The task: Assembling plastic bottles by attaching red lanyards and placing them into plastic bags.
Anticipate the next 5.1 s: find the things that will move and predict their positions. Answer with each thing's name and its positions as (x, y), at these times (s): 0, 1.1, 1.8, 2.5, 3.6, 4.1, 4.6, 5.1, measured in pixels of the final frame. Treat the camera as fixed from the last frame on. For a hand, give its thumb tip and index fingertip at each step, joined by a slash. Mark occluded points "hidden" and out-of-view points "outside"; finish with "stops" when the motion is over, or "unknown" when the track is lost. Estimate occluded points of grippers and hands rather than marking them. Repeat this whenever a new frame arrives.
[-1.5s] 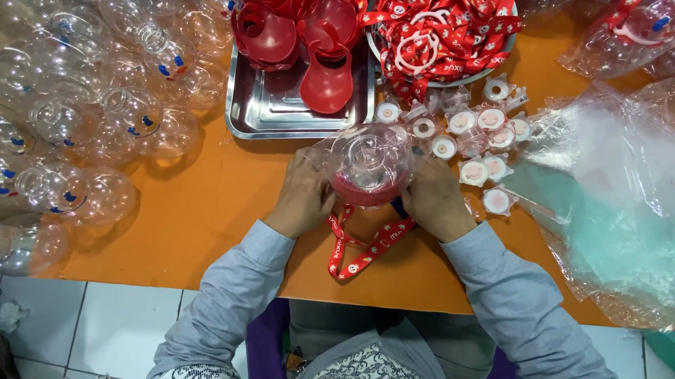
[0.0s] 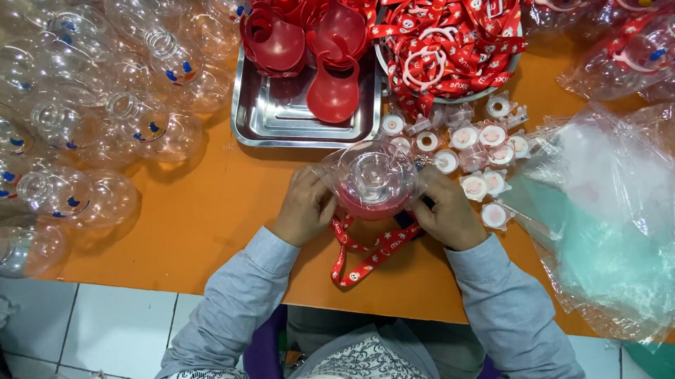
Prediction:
clear plastic bottle with white cap and red collar: (374, 182) (373, 183) (377, 182) (382, 224) (359, 280) (362, 309) stops
red printed lanyard: (366, 256) (366, 256) (366, 256) (369, 283) (365, 287) (365, 287) (365, 291) (389, 307)
clear plastic bag: (371, 174) (376, 175) (374, 174) (384, 222) (362, 272) (359, 320) stops
left hand: (339, 193)/(340, 184) (342, 191)/(341, 185) (341, 191)/(348, 181) (334, 206)/(335, 162) (352, 209)/(317, 201) (322, 195)/(315, 175) (325, 260)/(327, 265) (376, 318)/(316, 276)
right hand: (401, 190)/(401, 190) (412, 190)/(405, 175) (409, 191)/(411, 192) (420, 211)/(423, 189) (408, 210)/(415, 208) (409, 232)/(452, 220) (399, 264)/(422, 224) (437, 240)/(417, 206)

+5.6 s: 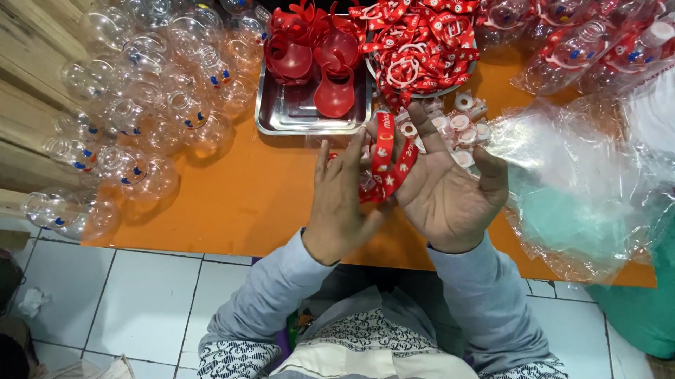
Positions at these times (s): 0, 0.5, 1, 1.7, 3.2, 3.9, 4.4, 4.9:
red printed lanyard: (388, 163) (353, 111) (363, 109) (363, 101) (360, 88) (369, 98) (344, 102) (340, 99)
left hand: (390, 198)/(360, 134) (340, 109)/(345, 93) (360, 89)/(347, 111) (335, 101)/(361, 78) (343, 95)/(359, 70) (354, 124)/(373, 98) (344, 97)/(353, 84) (325, 93)/(341, 66)
right hand: (481, 156)/(411, 103) (395, 156)/(394, 110) (388, 108)/(378, 104) (397, 109)/(380, 95) (381, 93)/(380, 82) (385, 100)/(361, 119) (368, 156)/(368, 144) (373, 163)/(366, 132)

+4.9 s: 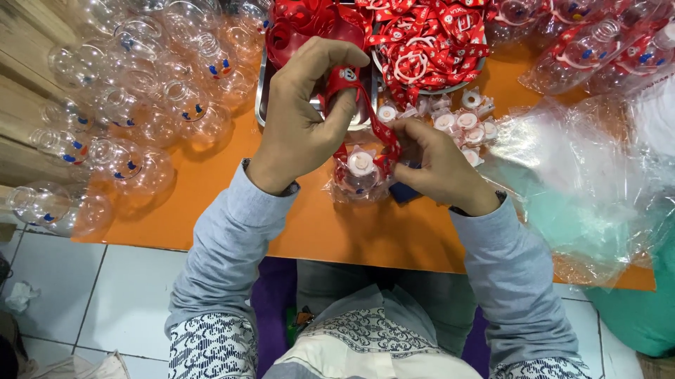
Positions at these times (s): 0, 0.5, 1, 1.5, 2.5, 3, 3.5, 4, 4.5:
red printed lanyard: (356, 97) (363, 102) (367, 105) (362, 100) (388, 97) (377, 96) (379, 93) (378, 91) (390, 105)
left hand: (343, 92)/(363, 63) (359, 98)/(370, 76) (348, 105)/(371, 85) (331, 102)/(378, 65) (362, 99)/(395, 68) (383, 89)/(397, 66) (336, 134)/(348, 121) (364, 160)/(363, 108) (366, 152)/(360, 149)
right hand: (385, 163)/(378, 130) (383, 150)/(383, 118) (408, 150)/(390, 120) (382, 150)/(375, 145) (370, 135)/(371, 101) (354, 122)/(369, 129) (366, 95)/(372, 106) (354, 88)/(362, 104) (350, 95)/(365, 89)

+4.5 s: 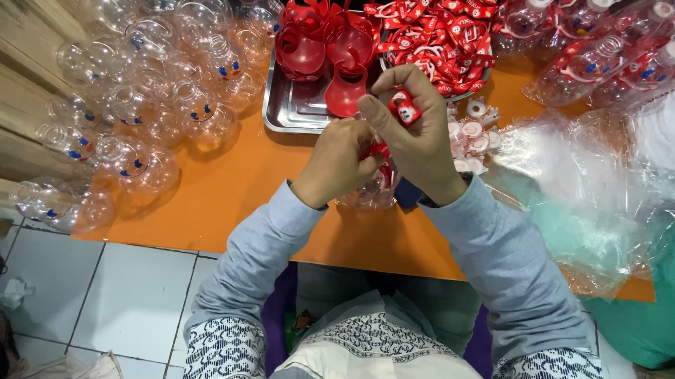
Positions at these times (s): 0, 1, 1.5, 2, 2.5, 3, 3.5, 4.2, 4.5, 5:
red printed lanyard: (402, 109) (369, 133) (372, 145) (385, 149) (382, 147) (385, 153) (385, 153) (379, 153) (372, 154) (366, 149)
left hand: (373, 155)/(366, 153) (373, 158)/(363, 148) (371, 161)/(369, 139) (369, 159)/(364, 155) (365, 161)/(360, 155) (358, 162)/(362, 148) (361, 160)/(365, 151) (360, 156)/(377, 142) (365, 167)/(365, 143) (360, 162)/(345, 147)
right hand: (363, 98)/(377, 92) (384, 135)/(363, 104) (390, 149)/(375, 127) (375, 160)/(384, 135) (397, 152)/(388, 136) (400, 159)/(392, 141) (387, 176)/(383, 136) (392, 163)/(385, 142) (383, 159)/(382, 145) (376, 152)/(376, 147)

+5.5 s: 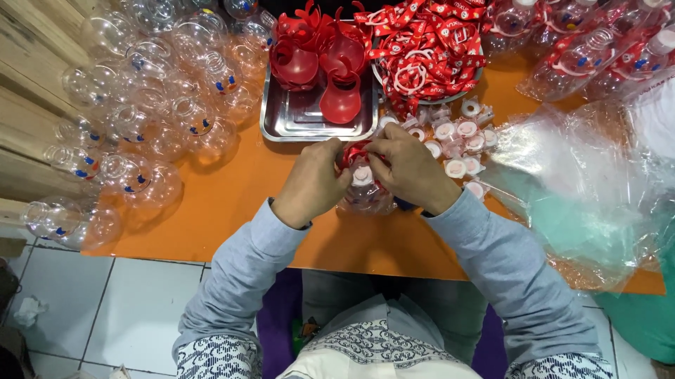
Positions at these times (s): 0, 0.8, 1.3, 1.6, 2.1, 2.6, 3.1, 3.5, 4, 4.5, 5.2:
red printed lanyard: (355, 157) (352, 161) (351, 164) (348, 173) (344, 186) (357, 161) (360, 162) (353, 160) (362, 164) stops
left hand: (352, 171)/(343, 166) (345, 183)/(335, 178) (337, 170)/(335, 168) (333, 166)/(332, 169) (337, 165)/(333, 162) (335, 174)/(348, 171) (346, 200)/(339, 192) (345, 205)/(341, 190) (346, 198)/(340, 178) (343, 195)/(341, 169) (346, 197)/(346, 169)
right hand: (367, 155)/(363, 153) (371, 162)/(362, 157) (365, 165)/(348, 148) (363, 170)/(346, 157) (344, 174)/(350, 187) (368, 157)/(364, 162) (356, 180)/(370, 127) (365, 175)/(355, 138) (367, 195)/(386, 173) (376, 192)/(360, 132) (390, 202)/(380, 166)

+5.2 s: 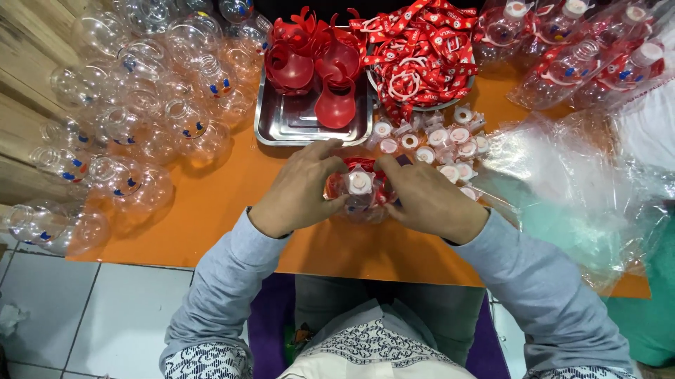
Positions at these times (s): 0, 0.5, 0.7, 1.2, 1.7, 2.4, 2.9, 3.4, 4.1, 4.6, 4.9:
clear plastic bottle with white cap and red collar: (361, 192) (360, 193) (362, 194) (363, 191) (368, 191) (457, 138) (533, 61) (514, 73) (510, 61) stops
red printed lanyard: (359, 167) (361, 172) (364, 172) (384, 181) (389, 178) (483, 128) (557, 54) (535, 66) (494, 46) stops
clear plastic bag: (361, 195) (360, 196) (362, 197) (363, 193) (368, 191) (453, 141) (530, 65) (512, 75) (508, 64) stops
left hand: (344, 200)/(344, 172) (339, 191)/(339, 188) (337, 190)/(341, 180) (338, 178)/(345, 168) (344, 183)/(326, 131) (466, 101)/(475, 99) (552, 17)/(553, 35) (530, 32)/(538, 38) (450, 105)/(462, 90) (330, 178)/(330, 185) (317, 190)/(320, 191)
right hand: (388, 207)/(378, 170) (384, 221)/(384, 210) (384, 217)/(388, 205) (400, 192)/(409, 190) (398, 194)/(424, 135) (516, 100)/(497, 113) (602, 33)/(578, 34) (568, 52)/(556, 77) (515, 104)/(520, 88) (345, 182)/(355, 188) (328, 187)/(338, 194)

